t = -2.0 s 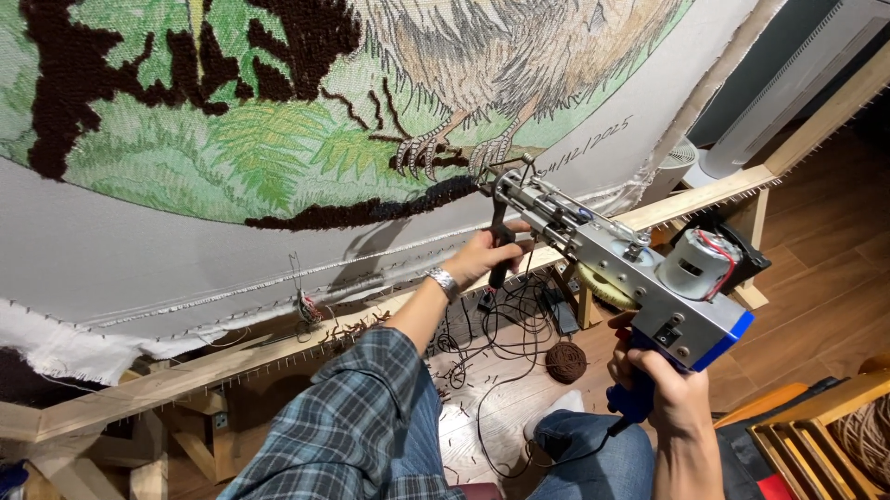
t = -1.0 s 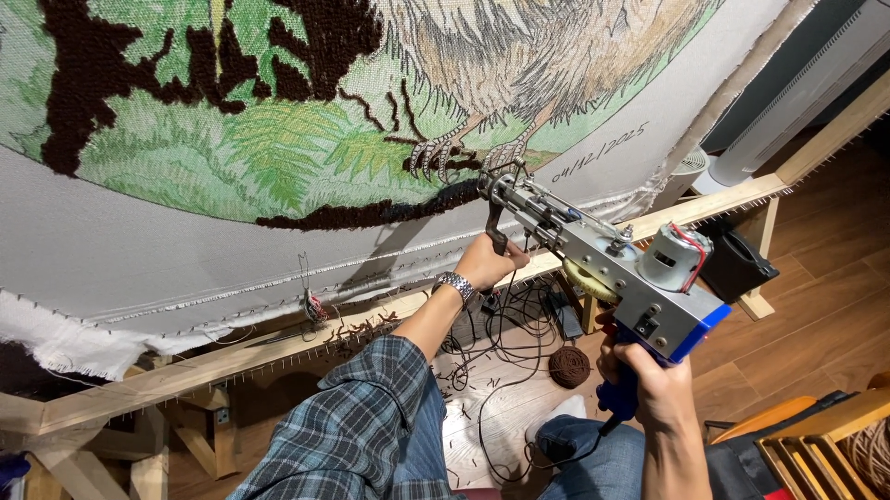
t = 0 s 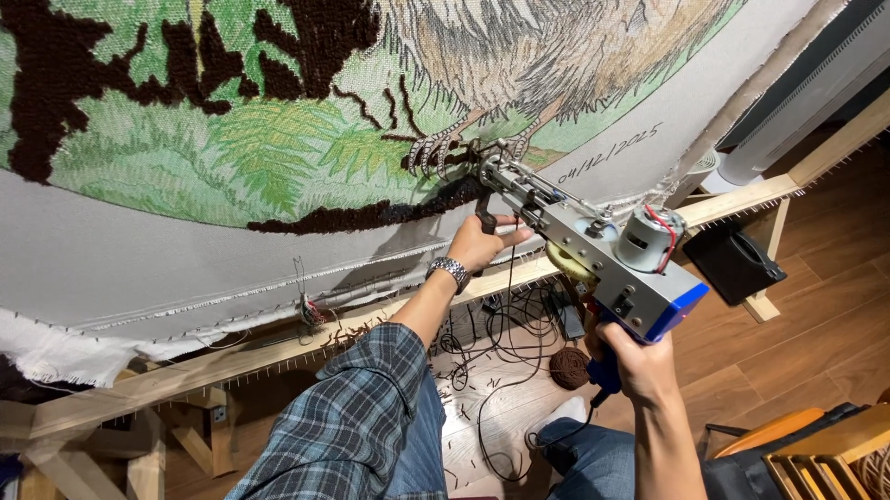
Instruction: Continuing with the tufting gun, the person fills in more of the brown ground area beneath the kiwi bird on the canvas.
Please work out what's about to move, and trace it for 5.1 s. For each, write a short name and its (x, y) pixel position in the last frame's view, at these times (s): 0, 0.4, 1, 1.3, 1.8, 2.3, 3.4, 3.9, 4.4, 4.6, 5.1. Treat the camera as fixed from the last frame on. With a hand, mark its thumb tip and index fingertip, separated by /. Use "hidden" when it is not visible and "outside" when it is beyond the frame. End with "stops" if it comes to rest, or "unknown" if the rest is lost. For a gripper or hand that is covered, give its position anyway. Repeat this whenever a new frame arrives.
silver and blue tufting gun: (604, 260) (584, 242) (582, 239) (603, 260) (640, 274) (627, 274) (572, 235) (577, 234) (615, 265) (627, 271) (654, 278)
left hand: (532, 237)/(520, 225) (519, 222)/(500, 202) (516, 209)/(496, 192) (519, 225)/(518, 226) (546, 219)/(526, 215) (529, 250)/(532, 257) (509, 217)/(494, 200) (518, 207)/(497, 194) (519, 224)/(503, 230) (530, 228)/(532, 234) (531, 248)/(542, 254)
right hand: (597, 329)/(602, 331) (572, 309)/(580, 314) (564, 315)/(579, 316) (598, 328)/(607, 323) (632, 348)/(631, 335) (627, 347)/(620, 333) (568, 302)/(575, 309) (561, 306)/(573, 300) (603, 329)/(617, 332) (615, 340)/(626, 347) (647, 349)/(643, 334)

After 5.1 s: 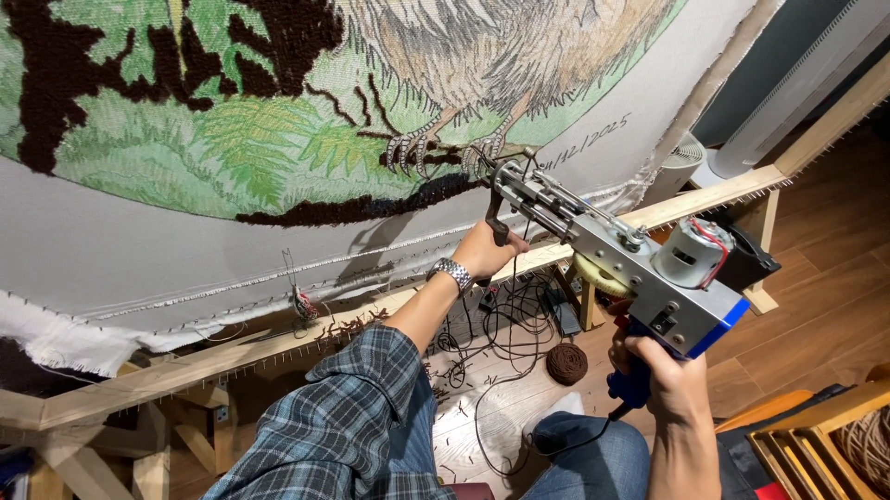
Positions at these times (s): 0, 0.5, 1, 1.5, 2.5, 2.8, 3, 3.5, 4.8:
silver and blue tufting gun: (634, 271) (672, 287) (682, 294) (701, 300) (643, 284) (643, 283) (647, 283) (643, 280) (604, 243)
left hand: (517, 246)/(528, 252) (541, 264)/(549, 258) (560, 259)/(559, 263) (461, 146)/(475, 160) (540, 268)/(537, 268) (534, 245)/(530, 240) (543, 250)/(536, 258) (542, 259)/(532, 262) (515, 237)/(500, 219)
right hand: (627, 339)/(624, 326) (672, 367)/(663, 341) (682, 377)/(664, 348) (697, 378)/(684, 347) (649, 359)/(629, 329) (646, 361)/(626, 331) (651, 358)/(630, 327) (648, 357)/(626, 326) (593, 314)/(604, 304)

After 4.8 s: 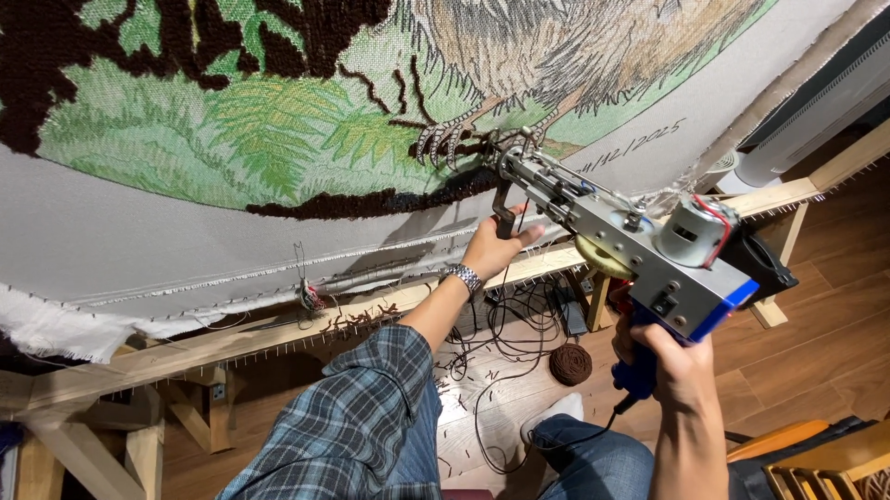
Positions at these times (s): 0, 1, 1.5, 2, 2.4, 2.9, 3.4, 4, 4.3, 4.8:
silver and blue tufting gun: (638, 253) (619, 221) (651, 270) (718, 311) (713, 317) (760, 341) (737, 334) (705, 312) stops
left hand: (540, 236)/(522, 215) (537, 201)/(517, 180) (545, 226)/(546, 230) (594, 249)/(582, 255) (585, 255)/(572, 254) (486, 143)/(507, 163) (525, 252)/(536, 220) (578, 267)/(580, 262) (574, 250)/(559, 237) (570, 260)/(578, 261)
right hand: (623, 330)/(638, 321) (603, 298)/(607, 305) (649, 348)/(655, 329) (693, 385)/(699, 385) (696, 396)/(694, 367) (742, 423)/(733, 388) (726, 417)/(726, 396) (704, 399)/(687, 368) (698, 400)/(679, 363) (706, 404)/(686, 366)

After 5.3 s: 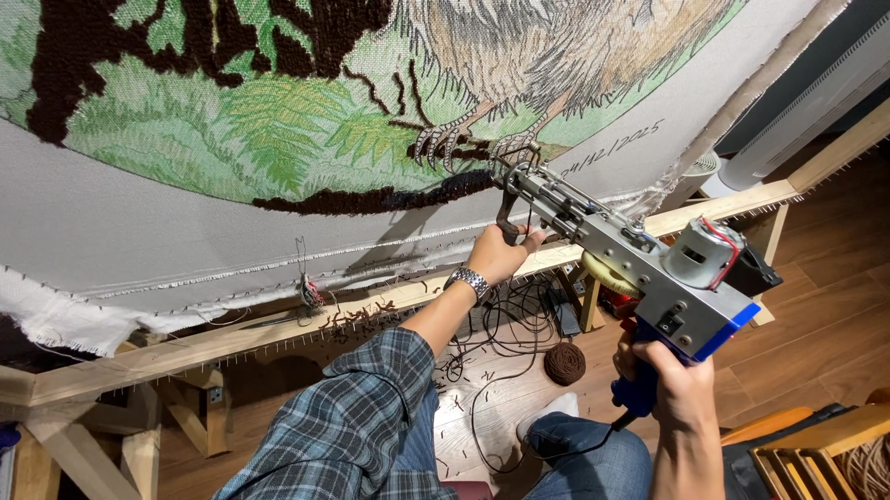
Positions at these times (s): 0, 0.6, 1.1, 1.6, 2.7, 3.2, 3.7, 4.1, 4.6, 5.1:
silver and blue tufting gun: (645, 271) (627, 257) (590, 229) (588, 228) (666, 283) (643, 268) (626, 252) (588, 225) (597, 224) (633, 262)
left hand: (547, 231)/(528, 228) (534, 224)/(522, 221) (512, 192)/(504, 190) (514, 193)/(498, 183) (572, 243)/(560, 243) (539, 234)/(531, 245) (534, 234)/(524, 234) (527, 206)/(519, 199) (532, 199)/(516, 189) (544, 228)/(531, 225)
right hand: (636, 345)/(642, 336) (622, 329)/(614, 311) (578, 297)/(586, 301) (574, 302)/(580, 303) (654, 351)/(664, 339) (634, 337)/(644, 330) (611, 324)/(626, 321) (578, 295)/(589, 296) (581, 291)/(593, 289) (613, 333)/(629, 331)

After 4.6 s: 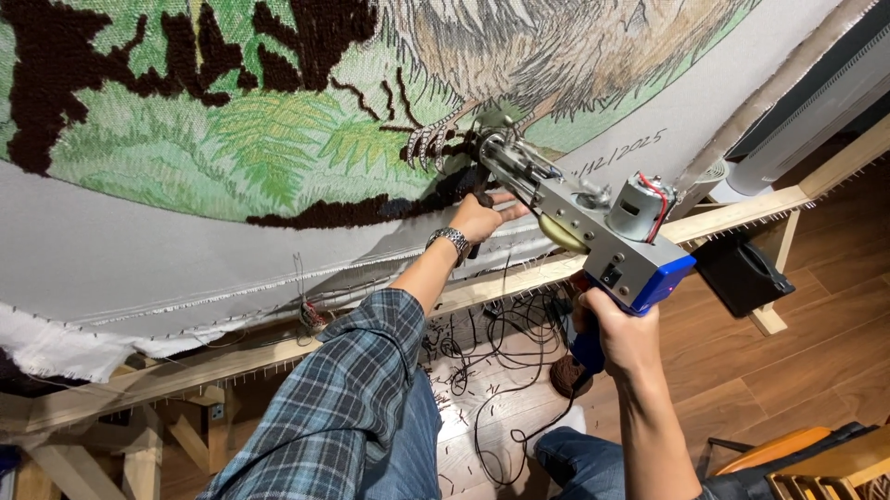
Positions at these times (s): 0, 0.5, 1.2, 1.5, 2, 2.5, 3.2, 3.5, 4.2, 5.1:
silver and blue tufting gun: (595, 233) (632, 271) (671, 320) (629, 336) (645, 340) (656, 339) (633, 321) (620, 304) (610, 295) (589, 258)
left hand: (530, 209)/(515, 199) (543, 237)/(530, 235) (575, 268)/(555, 251) (520, 306)/(534, 278) (558, 285)/(537, 272) (545, 288)/(544, 296) (562, 287)/(538, 273) (557, 259)/(535, 256) (549, 252)/(532, 246) (522, 212)/(510, 241)
right hand: (580, 301)/(591, 299) (613, 343)/(628, 341) (662, 397)/(660, 372) (621, 417)/(626, 407) (632, 411)/(634, 397) (642, 417)/(650, 391) (658, 412)/(667, 395) (661, 383)/(657, 327) (657, 369)/(651, 313) (647, 325)/(644, 270)

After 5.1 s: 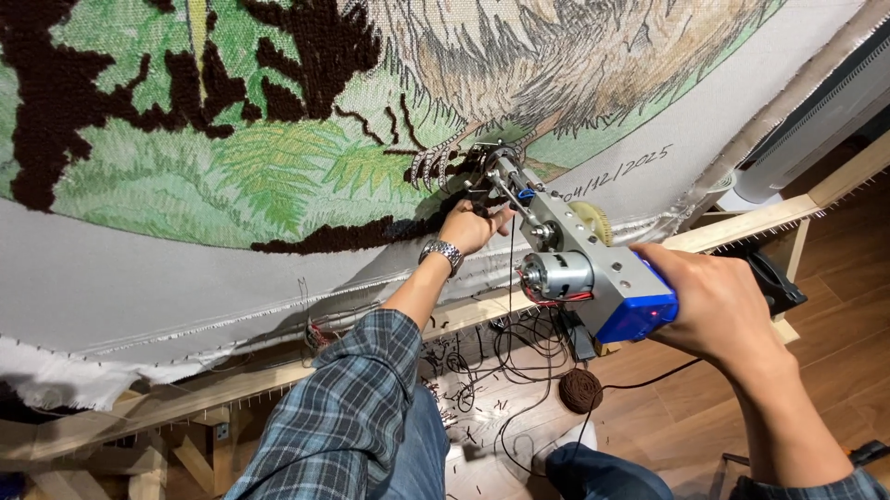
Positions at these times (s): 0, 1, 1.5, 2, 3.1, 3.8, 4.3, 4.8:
silver and blue tufting gun: (577, 250) (573, 264) (567, 264) (562, 268) (571, 262) (617, 291) (683, 362) (698, 372)
left hand: (513, 209)/(503, 238) (487, 218)/(492, 227) (477, 214)/(470, 233) (461, 224)/(449, 220) (473, 220)/(471, 235) (531, 251)/(528, 244) (580, 282)/(570, 283) (576, 290)/(574, 303)
right hand: (630, 309)/(626, 257) (628, 323)/(623, 274) (613, 329)/(611, 270) (603, 322)/(606, 287) (608, 340)/(608, 311) (634, 374)/(649, 329) (684, 446)/(679, 413) (697, 455)/(701, 429)

